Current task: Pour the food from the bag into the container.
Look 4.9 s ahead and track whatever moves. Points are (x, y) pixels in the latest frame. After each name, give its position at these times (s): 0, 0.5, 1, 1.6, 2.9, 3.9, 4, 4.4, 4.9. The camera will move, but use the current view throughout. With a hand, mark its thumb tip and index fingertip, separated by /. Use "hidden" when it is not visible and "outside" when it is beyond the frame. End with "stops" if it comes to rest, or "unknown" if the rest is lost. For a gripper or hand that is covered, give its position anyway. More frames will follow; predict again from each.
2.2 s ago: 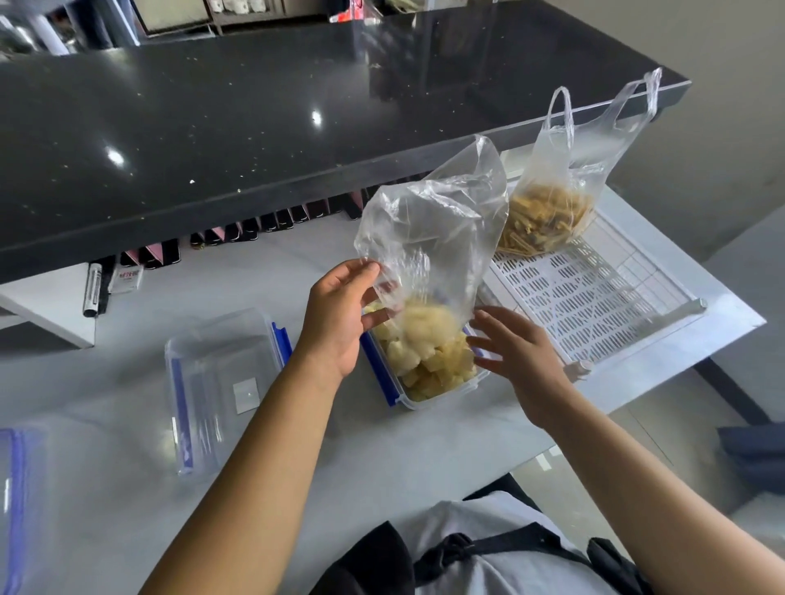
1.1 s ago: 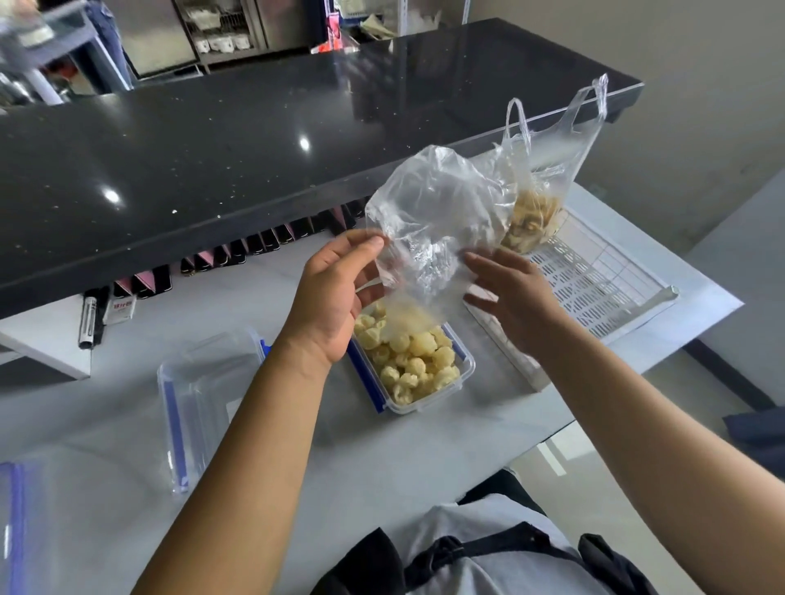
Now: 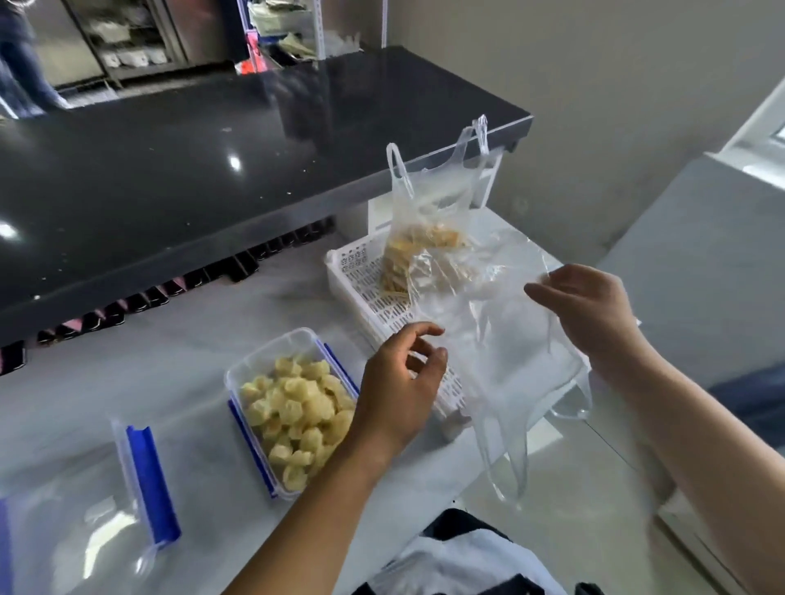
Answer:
clear plastic bag for round snacks: (497, 331) (476, 340) stops
blue-latched container for round snacks: (294, 415) (294, 415) (294, 415) (294, 415) (301, 433) (299, 411) (301, 412) (322, 409) (322, 409)
left hand: (441, 346)/(446, 332) (477, 337)/(445, 292) (491, 358)/(458, 322) (357, 374)/(288, 367) (220, 433)/(252, 432) (236, 413)/(257, 408) (246, 409)/(255, 402) (392, 294)/(365, 250) (432, 157)/(433, 162)
right hand: (522, 286)/(538, 294) (473, 333)/(453, 296) (505, 341)/(461, 313) (483, 319)/(460, 295) (322, 372)/(327, 390) (328, 367)/(319, 373) (340, 354)/(334, 347) (463, 250)/(463, 203) (477, 146)/(477, 153)

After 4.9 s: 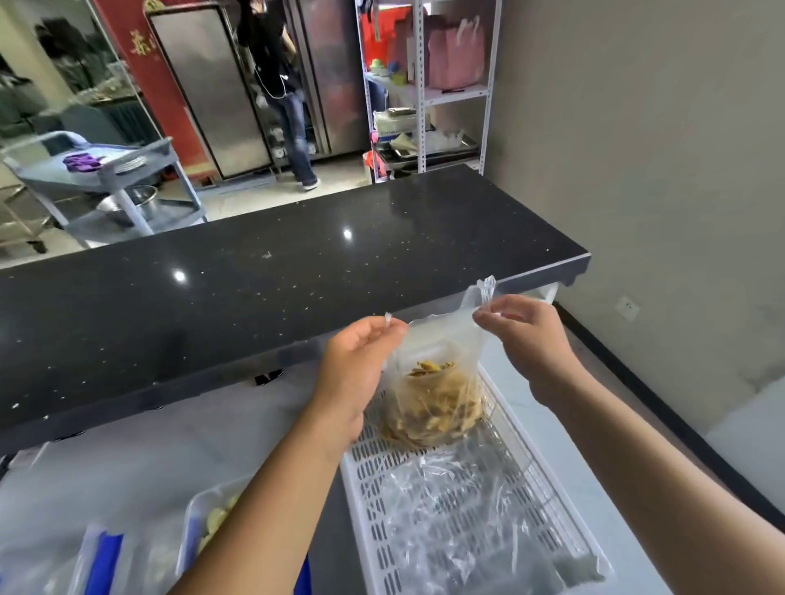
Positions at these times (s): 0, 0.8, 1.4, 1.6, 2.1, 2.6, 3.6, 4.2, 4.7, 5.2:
clear plastic bag for stick snacks: (432, 380) (451, 411) (455, 428) (456, 427) outside outside (171, 586) outside outside outside
blue-latched container for stick snacks: (61, 564) (61, 564) (61, 564) (61, 564) (61, 564) (61, 564) (61, 564) (61, 564) outside outside
left hand: (404, 329)/(409, 331) (454, 324)/(473, 326) (445, 352)/(482, 334) (417, 358)/(466, 327) unknown
right hand: (473, 311)/(476, 316) (494, 282)/(447, 316) (551, 456)/(536, 422) (532, 510)/(536, 442) outside outside outside outside outside outside

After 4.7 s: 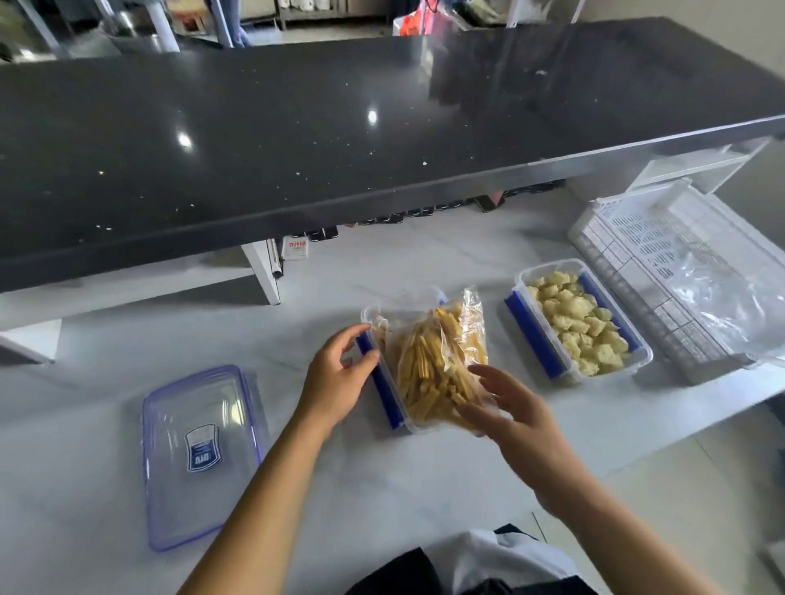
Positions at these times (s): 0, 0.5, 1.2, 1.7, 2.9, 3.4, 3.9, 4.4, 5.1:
clear plastic bag for stick snacks: (435, 362) (440, 385) (451, 422) (454, 429) (450, 402) (439, 408) (438, 389) (446, 377) (446, 363)
blue-latched container for stick snacks: (411, 362) (435, 383) (444, 423) (446, 431) stops
left hand: (375, 350)/(370, 323) (419, 407)/(409, 366) (379, 387)/(375, 370) (369, 440)/(370, 443) (381, 389)/(385, 377) (375, 429)/(374, 403) (409, 412)/(402, 372) (389, 390)/(392, 387) (379, 399)/(381, 387)
right hand: (456, 402)/(466, 367) (476, 343)/(452, 314) (515, 380)/(518, 365) (536, 418)/(538, 415) (535, 399)/(512, 385) (503, 421)/(501, 391) (527, 413)/(525, 377) (526, 373)/(515, 368) (510, 391)/(506, 383)

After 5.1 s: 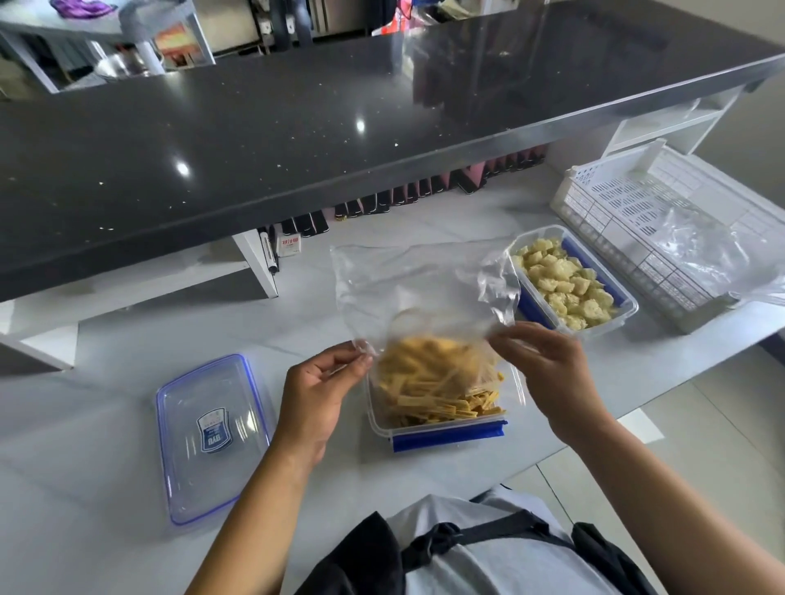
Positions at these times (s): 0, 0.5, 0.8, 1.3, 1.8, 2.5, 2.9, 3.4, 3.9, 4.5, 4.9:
clear plastic bag for stick snacks: (429, 321) (436, 322) (439, 332) (436, 325) (439, 324) (449, 318) (444, 318) (464, 316) (607, 287) (758, 229) (712, 260)
left hand: (370, 361)/(370, 349) (376, 365)/(375, 357) (386, 357)/(373, 339) (378, 361)/(373, 342) (371, 334)/(370, 321) (375, 332)/(378, 323) (367, 317)/(374, 309) (382, 311)/(388, 298) (535, 269)/(523, 201) (719, 244)/(714, 202) (712, 234)/(684, 205)
right hand: (492, 341)/(488, 335) (506, 344)/(504, 334) (507, 345)/(503, 338) (498, 345)/(488, 331) (509, 321)/(503, 316) (526, 318)/(521, 309) (533, 305)/(528, 296) (558, 293)/(549, 286) (688, 255)/(699, 247) outside (698, 241)/(685, 215)

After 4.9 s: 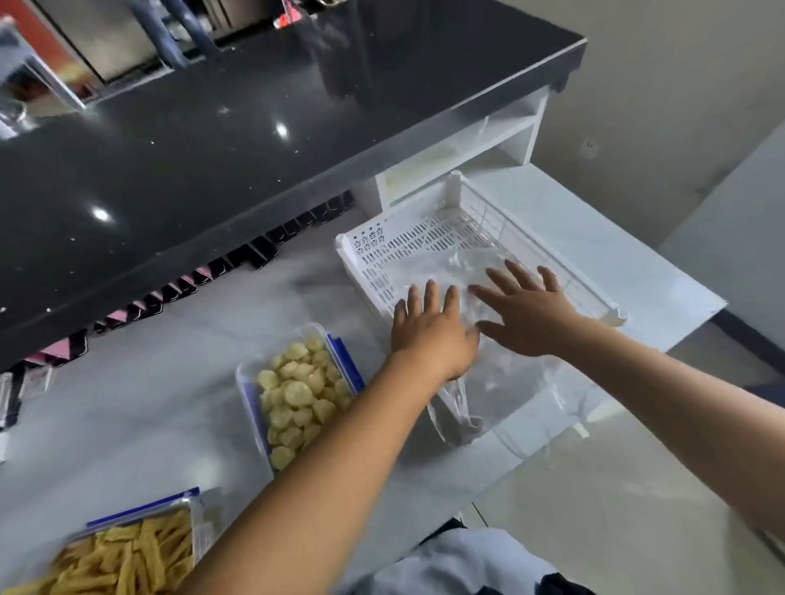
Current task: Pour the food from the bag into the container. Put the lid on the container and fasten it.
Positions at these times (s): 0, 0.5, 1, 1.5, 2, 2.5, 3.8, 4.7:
clear plastic bag for stick snacks: (491, 343) (486, 335) (447, 332) stops
blue-latched container for stick snacks: (123, 552) (123, 552) (123, 552) (128, 586) (137, 519) outside (129, 538) (165, 496)
clear lid with blue rim: outside outside outside outside outside outside (121, 483) outside
left hand: (474, 320)/(452, 276) (486, 343)/(462, 298) outside outside outside outside outside outside/(71, 547)
right hand: (473, 320)/(468, 280) (484, 327)/(483, 285) outside/(141, 507) outside/(89, 538) outside/(127, 503) outside (123, 593)/(123, 443) outside

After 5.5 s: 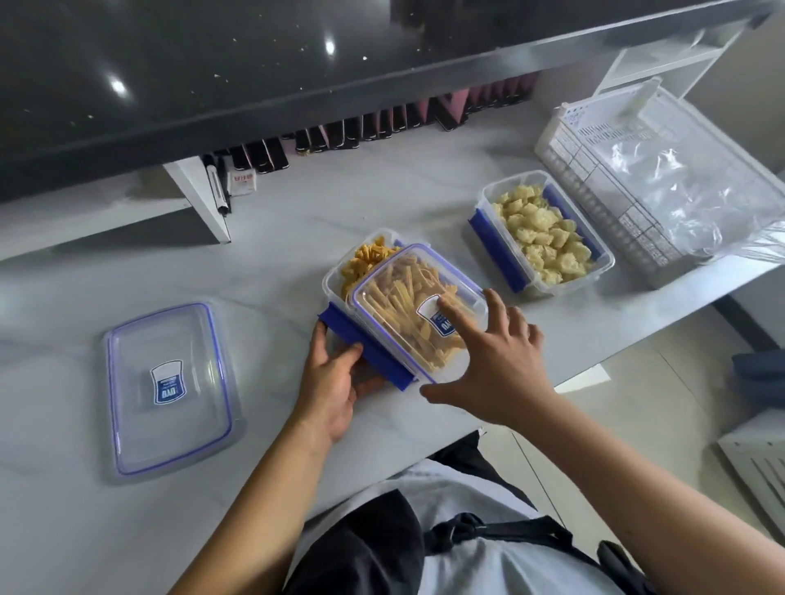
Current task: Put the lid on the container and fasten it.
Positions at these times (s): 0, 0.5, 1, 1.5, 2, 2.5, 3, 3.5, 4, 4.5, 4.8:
blue-latched container for stick snacks: (392, 307) (381, 307) stops
clear lid with blue rim: (433, 315) (457, 338) (411, 308) (395, 301) (417, 306) (456, 347) (466, 313) (431, 328) (449, 307) (452, 299) (445, 296)
left hand: (365, 346)/(344, 306) (349, 341)/(328, 303) (342, 336)/(320, 301) (339, 336)/(319, 301) (338, 336)/(320, 302) (340, 339)/(320, 306) (334, 339)/(314, 303) stops
right hand: (418, 392)/(443, 293) (442, 419)/(468, 322) (398, 384)/(429, 288) (383, 375)/(411, 285) (403, 383)/(434, 290) (444, 423)/(469, 334) (454, 391)/(475, 294) (426, 407)/(442, 308) (422, 375)/(463, 292) (421, 360)/(460, 285) (419, 351)/(454, 279)

